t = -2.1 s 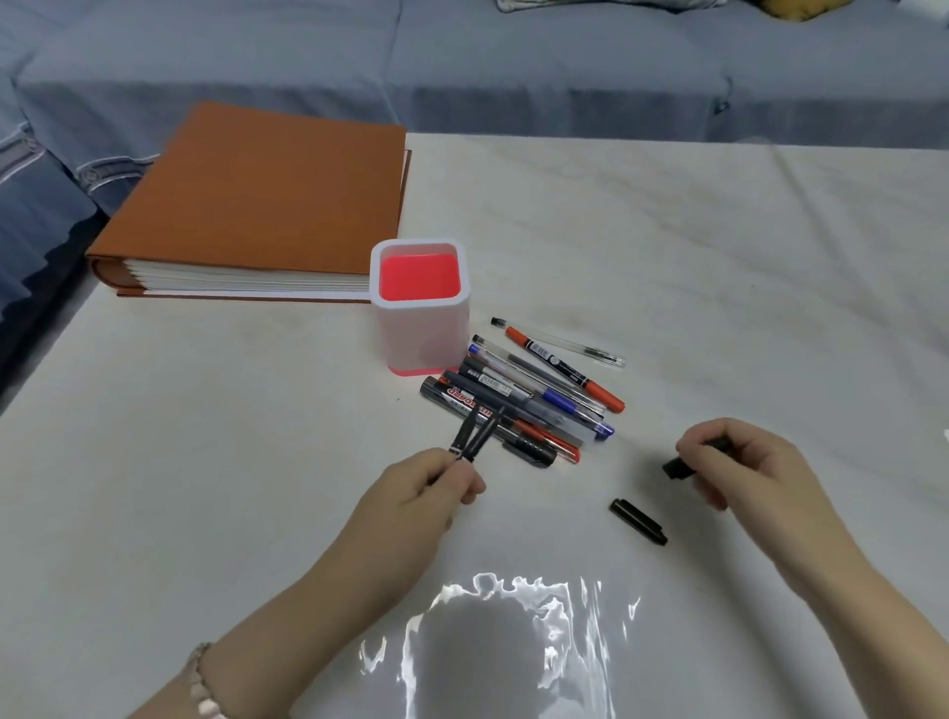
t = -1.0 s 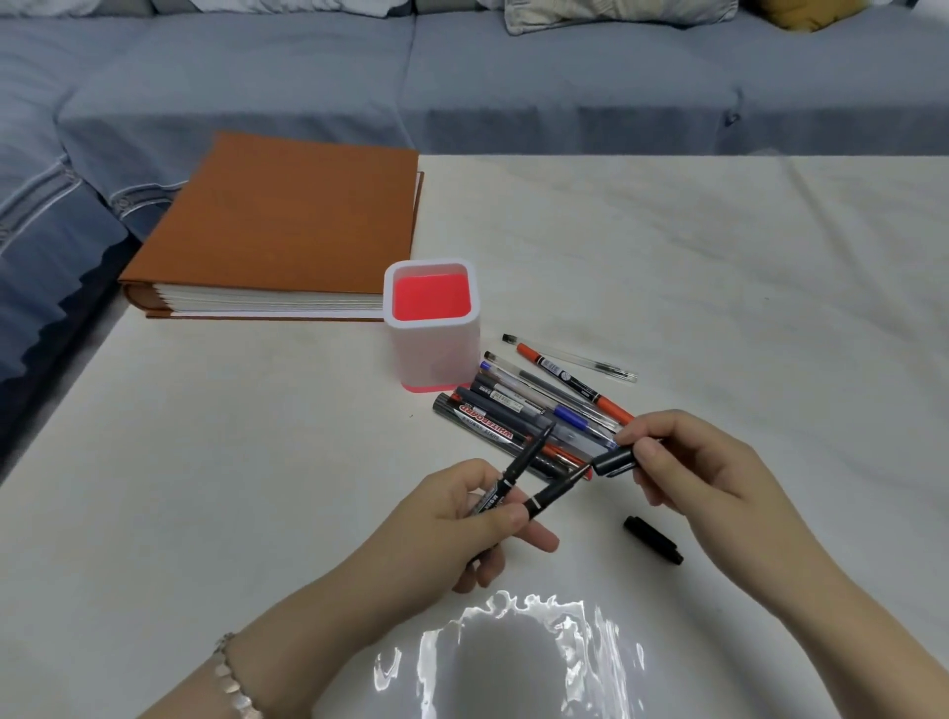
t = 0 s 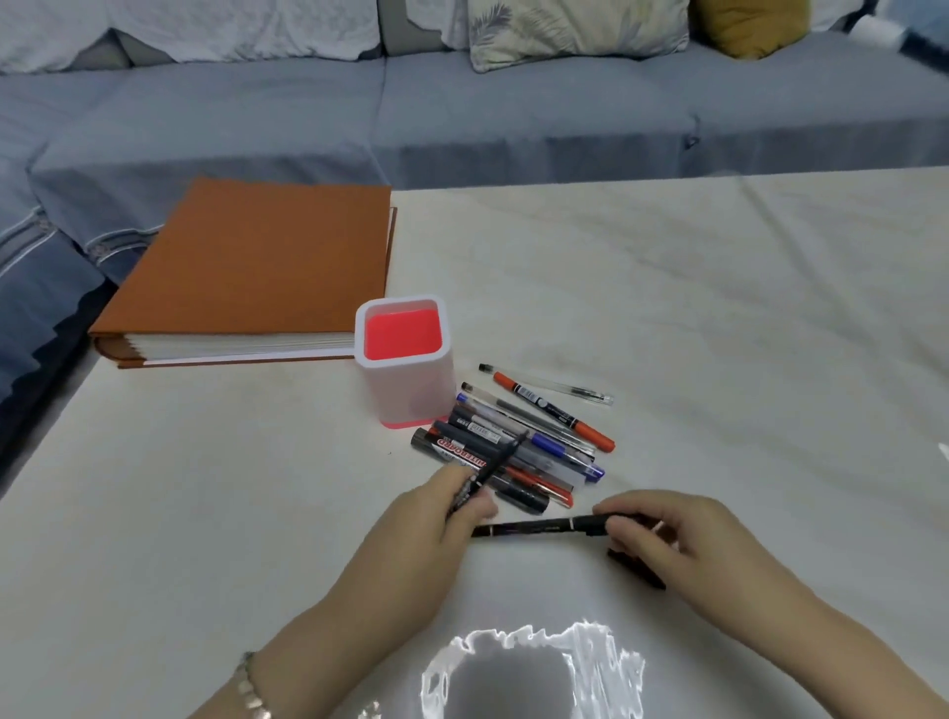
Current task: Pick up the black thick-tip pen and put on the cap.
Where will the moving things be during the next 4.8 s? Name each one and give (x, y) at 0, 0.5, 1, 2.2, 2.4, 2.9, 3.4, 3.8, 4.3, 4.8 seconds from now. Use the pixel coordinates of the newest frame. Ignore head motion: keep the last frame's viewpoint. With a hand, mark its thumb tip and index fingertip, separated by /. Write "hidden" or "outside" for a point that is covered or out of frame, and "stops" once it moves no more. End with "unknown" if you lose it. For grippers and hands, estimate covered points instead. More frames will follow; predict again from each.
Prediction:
black twin-tip marker: (546, 526) (445, 568) stops
black marker cap: (605, 525) (498, 590) stops
black thick-tip pen: (482, 476) (390, 467) (425, 480) (467, 464) (477, 482) (492, 509) (446, 506) (455, 495) (485, 489) (453, 495)
black marker with white lettering: hidden hidden hidden (483, 514) (500, 488) (508, 521) (471, 508) (487, 521) (498, 535) (473, 517)
black marker cap: hidden hidden hidden (489, 435) (527, 455) (545, 487) (590, 440) (575, 454) (548, 492) (608, 462)
blue, red and black pens: (531, 440) (501, 425) (478, 468) (449, 493) stops
thick black whiteboard marker: (477, 470) (477, 470) (450, 519) (386, 495) stops
clear gel pen with dark grip: (504, 440) (504, 440) (457, 470) hidden hidden (435, 474) stops
translucent grey pen: (509, 455) (509, 455) (454, 491) (426, 483) stops
left hand: (486, 486)/(490, 504) (407, 469)/(411, 496) (444, 478)/(463, 479) (493, 477)/(513, 497) (494, 494)/(495, 534) (517, 509)/(515, 558) (464, 506)/(466, 512) (490, 526)/(483, 537) (513, 520)/(520, 551) (461, 515)/(472, 551)
right hand: (599, 519)/(586, 526) (531, 481)/(533, 450) (500, 515)/(491, 494) (484, 500)/(497, 542) (503, 445)/(530, 500) (533, 498)/(505, 515) (577, 428)/(560, 450) (564, 443)/(545, 460) (543, 498)/(517, 505) (591, 452)/(572, 473)

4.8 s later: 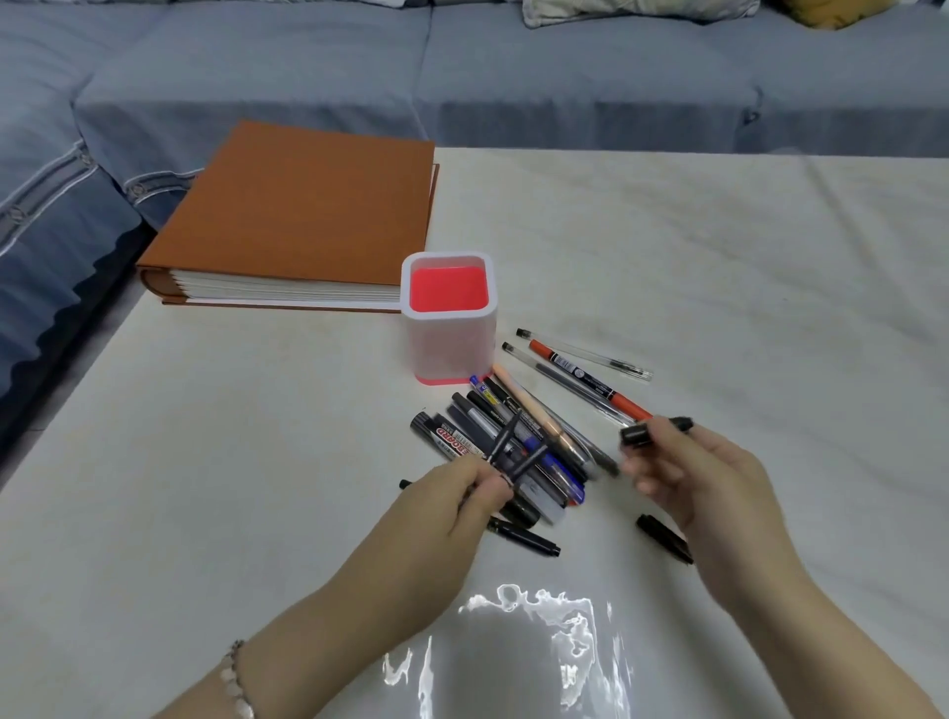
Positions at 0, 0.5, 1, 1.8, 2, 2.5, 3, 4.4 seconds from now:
black thick-tip pen: (495, 449) (516, 461) (507, 494) (421, 444) (431, 445) (472, 382) (562, 415) (512, 433)
black marker with white lettering: (519, 470) (513, 520) (527, 513) (425, 458) (436, 455) (392, 466) stops
black marker cap: (655, 431) (602, 439) (574, 484) (451, 453) (461, 451) hidden hidden hidden
slim black pen: hidden hidden hidden (509, 414) (520, 420) (546, 451) (608, 417) (538, 462)
black pen cap with clip: hidden hidden hidden hidden hidden hidden (630, 399) (585, 434)
left hand: (502, 469)/(511, 504) (516, 474)/(521, 523) (530, 529)/(522, 525) (419, 447)/(428, 446) (429, 445)/(438, 443) (480, 385)/(493, 391) (584, 441)/(606, 480) (542, 464)/(550, 476)
right hand: (637, 420)/(617, 439) (589, 426)/(570, 443) (565, 487)/(543, 497) (540, 425)/(552, 432) (550, 436)/(562, 437) (548, 439)/(540, 468) (586, 422)/(569, 451) (572, 431)/(558, 429)

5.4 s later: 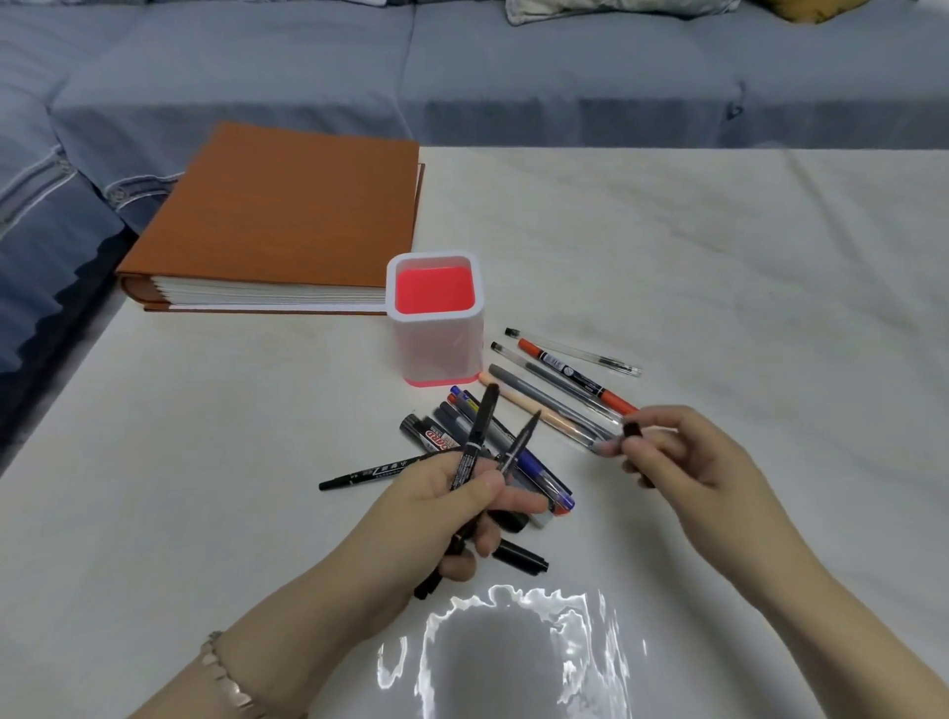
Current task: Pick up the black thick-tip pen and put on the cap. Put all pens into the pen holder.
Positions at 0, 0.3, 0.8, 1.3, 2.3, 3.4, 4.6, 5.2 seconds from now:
black thick-tip pen: (469, 460) (479, 467) (497, 466) (487, 456) (431, 281) (339, 332) stops
black pen cap: (633, 437) (616, 430) (606, 459) (589, 447) (477, 251) (410, 346) stops
slim black pen: (512, 452) (531, 474) (550, 484) (546, 477) (451, 287) (369, 351) stops
black pen cap with clip: (485, 412) (503, 425) (538, 421) (514, 406) (446, 244) (234, 284) stops
peach and grey pens: (544, 408) (544, 408) (544, 408) (544, 408) (544, 408) (476, 279) (306, 302) (306, 302)
blue, red and black pens: (519, 452) (519, 452) (519, 452) (519, 452) (519, 452) (519, 452) (503, 440) (509, 297)
left hand: (502, 469)/(514, 488) (506, 491)/(510, 517) (522, 495)/(545, 501) (525, 470)/(525, 513) (424, 328)/(417, 304) (350, 372)/(355, 367) stops
right hand: (615, 438)/(614, 427) (588, 426)/(576, 424) (560, 483)/(569, 470) (546, 456)/(526, 453) (442, 244)/(447, 247) (505, 297)/(500, 324) (512, 458)/(531, 455) (522, 312)/(538, 342)

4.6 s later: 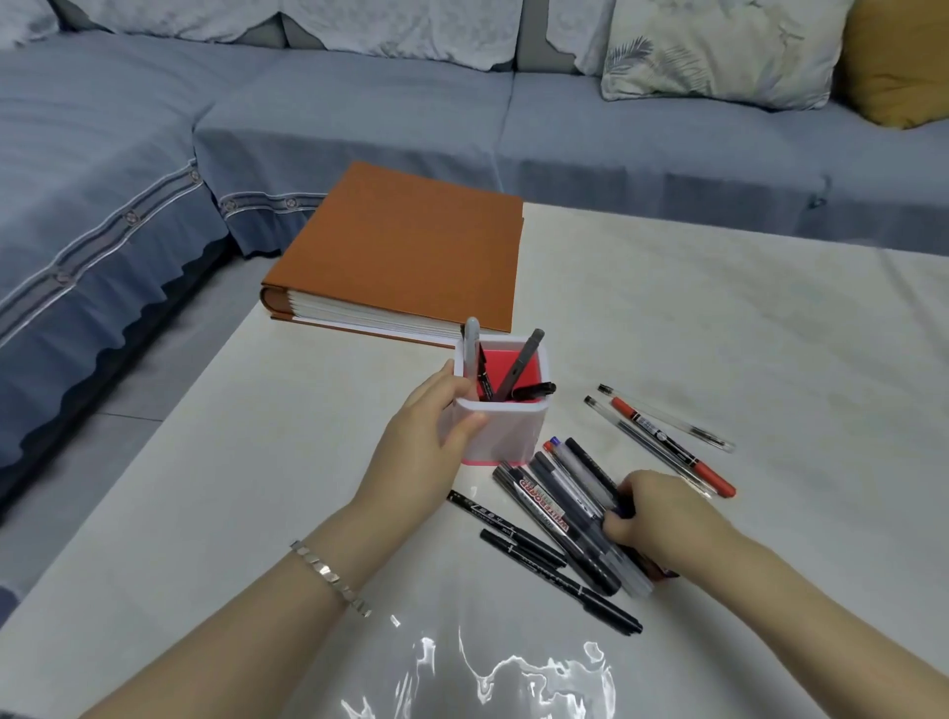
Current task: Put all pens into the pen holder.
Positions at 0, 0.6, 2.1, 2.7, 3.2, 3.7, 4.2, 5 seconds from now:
black marker with white lettering: (501, 525) (501, 525) (501, 525) (501, 525) (501, 525) (501, 525) (501, 525) (518, 534)
blue, red and black pens: (601, 494) (658, 366) (531, 374) (531, 374) (531, 374) (533, 359) (532, 359) hidden
thick black whiteboard marker: (556, 529) (556, 529) (550, 517) (628, 451) (559, 366) (527, 370) (494, 375) (494, 375)
clear gel pen with dark grip: (578, 500) (578, 500) (582, 506) (664, 426) (575, 285) (570, 297) (541, 380) (540, 370)
translucent grey pen: (590, 534) (590, 534) (571, 512) (624, 506) (624, 506) (624, 506) (624, 506) (614, 499)
left hand: (484, 407)/(492, 402) (483, 407)/(493, 400) (485, 409)/(487, 396) (484, 406)/(491, 403) (466, 403)/(466, 353) (549, 362)/(550, 326) (485, 344)/(494, 334) (542, 541)/(544, 501)
right hand: (604, 513)/(625, 513) (665, 382)/(674, 411) (571, 557)/(602, 521) (656, 482)/(677, 477) (567, 333)/(590, 354) (590, 300)/(577, 337) (542, 359)/(546, 359) (623, 519)/(649, 506)

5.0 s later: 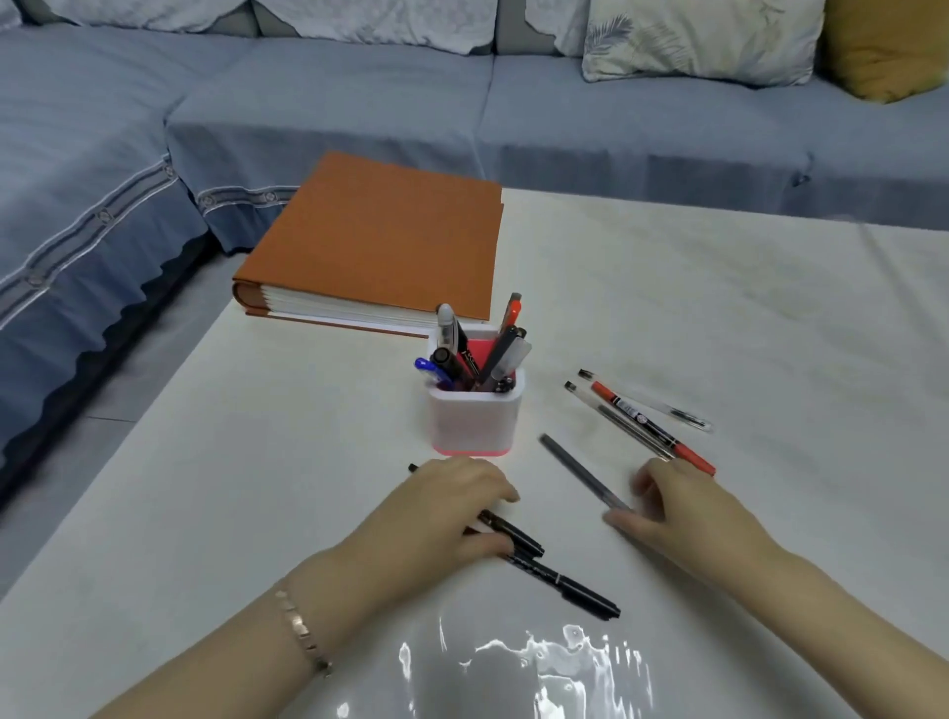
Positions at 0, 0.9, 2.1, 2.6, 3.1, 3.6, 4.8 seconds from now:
black twin-tip marker: (540, 572) (343, 311) (451, 327) hidden hidden hidden hidden
black marker cap: (589, 599) (326, 237) (443, 298) hidden hidden hidden hidden
black marker with white lettering: (492, 522) (330, 388) hidden hidden hidden hidden hidden
black marker cap: (517, 537) (314, 350) hidden hidden hidden hidden hidden
translucent grey pen: (593, 483) (502, 333) hidden (510, 325) (510, 325) (510, 325) hidden
orange pen and clear pens: (647, 424) (647, 424) (647, 424) (647, 424) (648, 405) (646, 307) (517, 361)
left hand: (519, 527)/(522, 487) (351, 358)/(372, 355) (472, 310)/(486, 251) (487, 379)/(429, 275) (489, 395)/(444, 307) (494, 399)/(458, 318) (495, 401)/(457, 325)
right hand: (603, 503)/(629, 488) (502, 297)/(493, 258) (493, 322)/(486, 284) (637, 404)/(661, 356) (648, 444)/(651, 438) (630, 341)/(636, 365) (539, 302)/(522, 267)

